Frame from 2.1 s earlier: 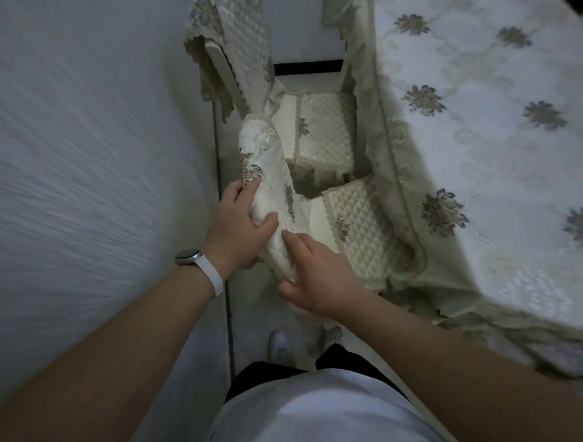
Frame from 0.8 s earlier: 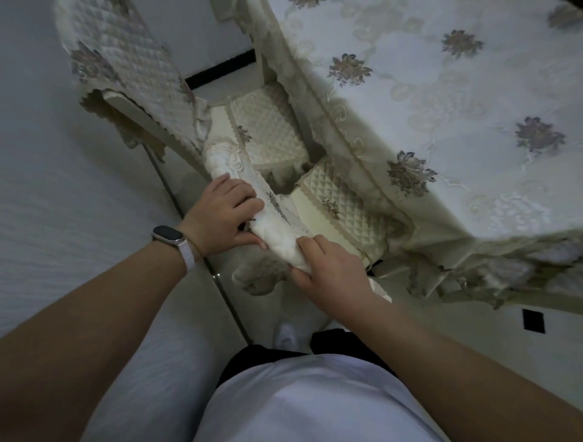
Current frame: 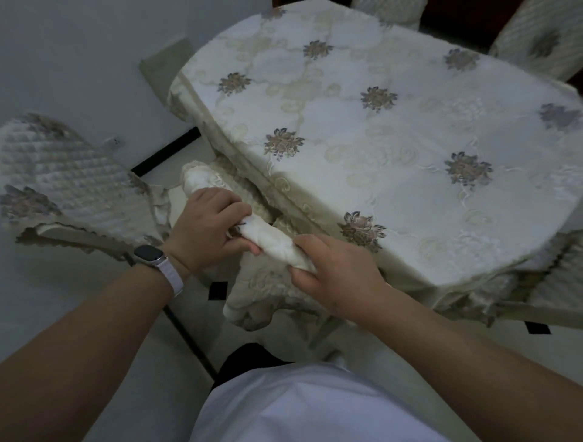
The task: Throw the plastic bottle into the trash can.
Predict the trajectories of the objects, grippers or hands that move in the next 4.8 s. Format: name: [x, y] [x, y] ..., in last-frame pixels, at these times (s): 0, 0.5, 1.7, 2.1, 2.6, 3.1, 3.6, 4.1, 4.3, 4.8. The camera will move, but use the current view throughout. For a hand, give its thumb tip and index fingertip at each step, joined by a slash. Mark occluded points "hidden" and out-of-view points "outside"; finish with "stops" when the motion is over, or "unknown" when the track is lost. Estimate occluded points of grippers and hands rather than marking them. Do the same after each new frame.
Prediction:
chair with cream quilted cover: [269, 244] [302, 235] [290, 240] [291, 238] [287, 248] [285, 252] [290, 260] [285, 265] [277, 274] [274, 281]
left hand: [262, 242]/[245, 209] [266, 213]/[251, 186] [211, 184]/[220, 169] [214, 178]/[228, 168] [212, 194]/[222, 180] [203, 199]/[213, 183] [212, 205]/[224, 191] [207, 212]/[220, 196] [199, 231]/[215, 218] [199, 244]/[216, 231]
right hand: [292, 267]/[296, 246] [283, 219]/[300, 213] [256, 213]/[274, 210] [254, 211]/[271, 209] [250, 227]/[269, 224] [247, 228]/[266, 227] [252, 239]/[271, 237] [242, 239]/[267, 244] [235, 257]/[258, 264] [235, 278]/[251, 274]

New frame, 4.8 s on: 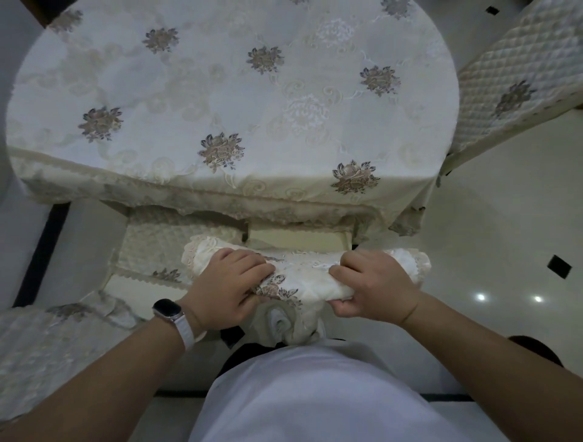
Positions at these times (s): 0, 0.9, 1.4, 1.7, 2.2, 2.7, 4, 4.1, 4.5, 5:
chair with cream quilted cover: [305, 275] [242, 284] [135, 261] stops
chair with cream quilted cover: [96, 314] [96, 314] [96, 314] [96, 314] outside outside [46, 243] [54, 236] [79, 234] [97, 237]
left hand: [264, 294]/[271, 269] [101, 283]/[91, 268] outside outside outside outside outside [8, 247]/outside [22, 233]/[21, 214] [2, 235]/[17, 217]
right hand: [333, 290]/[340, 275] [188, 265]/[192, 241] [5, 363]/[23, 332] outside outside outside [104, 253]/[84, 235] [106, 242]/[91, 226] [111, 230]/[105, 215] [74, 238]/[98, 219]

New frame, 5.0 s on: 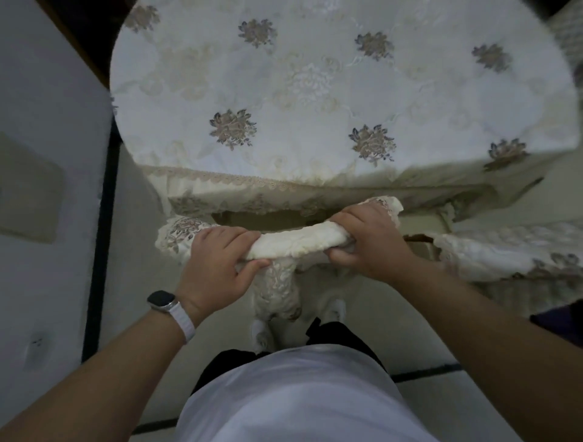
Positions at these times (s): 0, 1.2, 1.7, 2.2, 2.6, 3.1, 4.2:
chair with cream quilted cover: [284, 248] [299, 283] [297, 285] [287, 284] [281, 279] [281, 279] hidden
left hand: [266, 256]/[254, 236] [276, 305]/[263, 281] [274, 310]/[264, 286] [251, 263]/[249, 242] [172, 237]/[167, 213] outside outside
right hand: [329, 248]/[334, 226] [342, 298]/[349, 274] [340, 304]/[345, 276] [315, 274]/[316, 246] [245, 239]/[250, 208] [45, 223]/[63, 193] outside

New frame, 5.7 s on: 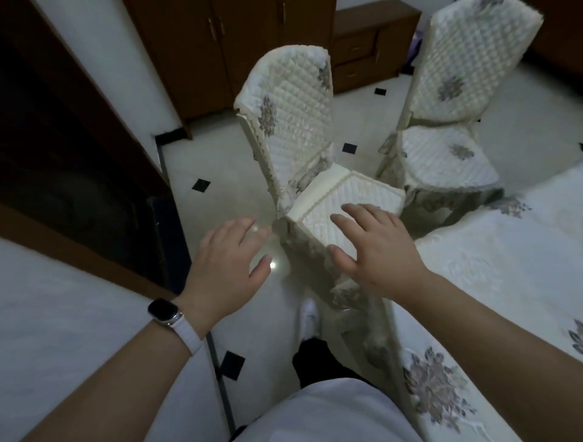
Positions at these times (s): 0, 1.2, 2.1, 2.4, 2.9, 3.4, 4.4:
left hand: [265, 258]/[261, 232] [166, 62]/[171, 58] [188, 5]/[194, 3] outside outside outside [274, 38]/[286, 45]
right hand: [333, 246]/[338, 222] [203, 53]/[214, 49] [212, 10]/[223, 10] outside outside/[307, 4] [295, 4]/[306, 14] [248, 52]/[256, 71]

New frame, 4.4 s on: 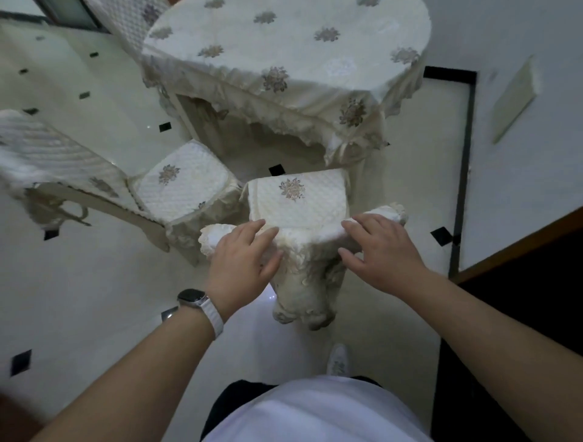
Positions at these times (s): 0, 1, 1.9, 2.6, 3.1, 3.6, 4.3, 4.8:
chair with cream quilted cover: [302, 239] [302, 239] [287, 198] [286, 176] [285, 161] [289, 149] [296, 142] [299, 160]
left hand: [278, 251]/[271, 233] [277, 238]/[269, 229] [232, 170]/[231, 162] [238, 122]/[237, 117] [246, 90]/[245, 88] [243, 64]/[244, 63] [240, 57]/[243, 52] [263, 32]/[265, 40]
right hand: [343, 250]/[349, 230] [335, 236]/[339, 223] [283, 177]/[291, 167] [279, 127]/[290, 122] [284, 97]/[294, 93] [277, 77]/[288, 75] [265, 65]/[278, 65] [276, 86]/[288, 84]

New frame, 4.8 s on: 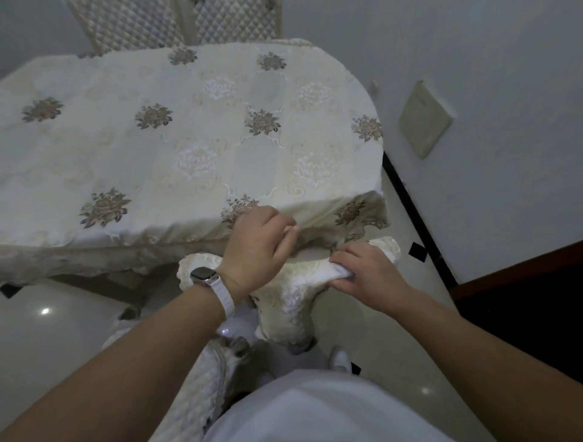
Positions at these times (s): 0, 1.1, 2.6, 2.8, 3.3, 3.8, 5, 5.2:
chair with cream quilted cover: [296, 278] [298, 259] [309, 249] stops
chair with cream quilted cover: [187, 392] [187, 392] [187, 392] [187, 392] [187, 392] outside outside outside
left hand: [292, 225]/[289, 228] [276, 269]/[272, 253] outside unknown
right hand: [329, 280]/[334, 261] [345, 266]/[344, 243] outside unknown

